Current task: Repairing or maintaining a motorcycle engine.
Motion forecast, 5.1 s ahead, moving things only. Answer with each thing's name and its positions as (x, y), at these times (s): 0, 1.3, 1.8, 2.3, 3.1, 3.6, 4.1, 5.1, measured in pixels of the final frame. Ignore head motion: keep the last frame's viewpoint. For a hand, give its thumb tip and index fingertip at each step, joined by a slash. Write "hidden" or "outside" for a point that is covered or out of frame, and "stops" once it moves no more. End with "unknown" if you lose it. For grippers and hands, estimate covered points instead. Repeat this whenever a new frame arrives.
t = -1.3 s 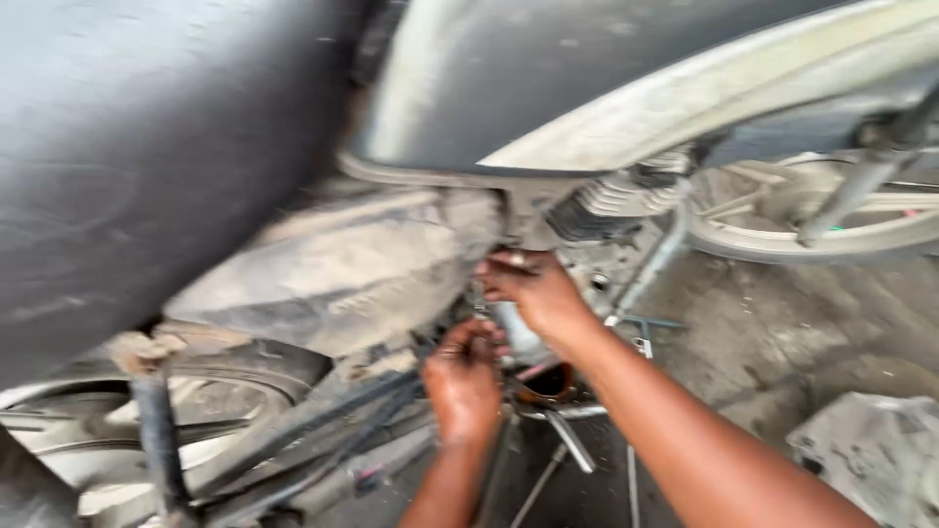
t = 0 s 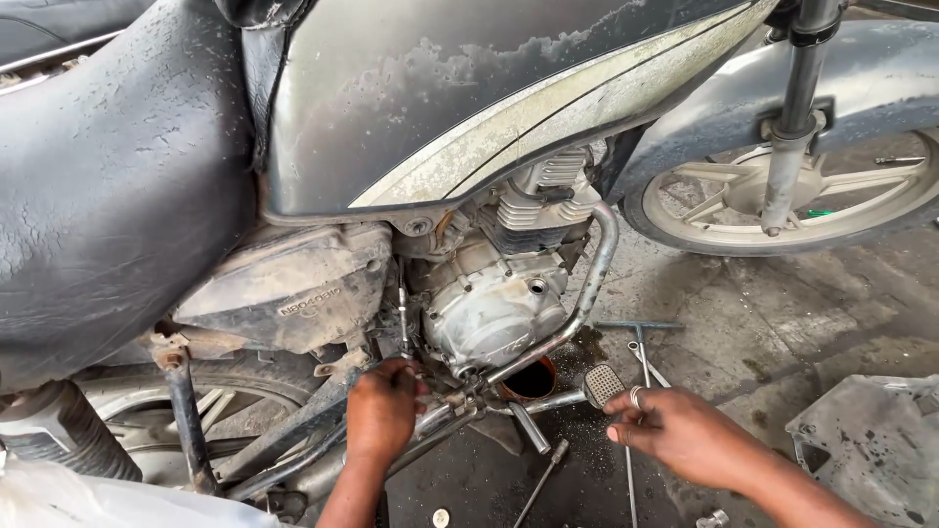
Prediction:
thin metal linkage rod with adjuster: (403, 315) (396, 344) (401, 323) (405, 319) (417, 320) (437, 317) stops
left hand: (411, 368)/(419, 369) (398, 369)/(401, 369) (404, 353)/(414, 353) (406, 345)/(417, 348) (422, 357)/(441, 355) (457, 357)/(469, 359) (450, 360)/(453, 366) (448, 364)/(455, 362)
right hand: (606, 434)/(607, 412) (596, 445)/(601, 424) (595, 447)/(601, 424) (596, 451)/(604, 431) (581, 437)/(589, 418) (456, 361)/(465, 342) (449, 354)/(453, 353) (431, 335)/(444, 329)

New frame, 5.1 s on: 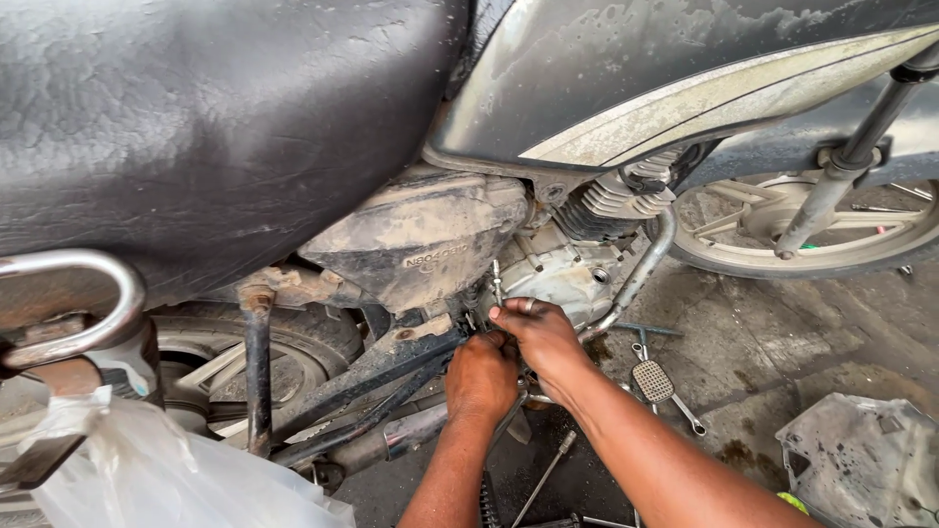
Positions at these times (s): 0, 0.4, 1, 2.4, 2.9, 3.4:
thin metal linkage rod with adjuster: (497, 290) (502, 295) (492, 280) (464, 290) (464, 290) hidden
left hand: (510, 345)/(511, 344) (513, 347)/(513, 349) (511, 343)/(509, 349) outside unknown
right hand: (492, 313)/(497, 309) (514, 307)/(512, 311) (493, 306)/(519, 290) (836, 314)/(828, 302) (800, 320)/(790, 308) (774, 346)/(760, 349)

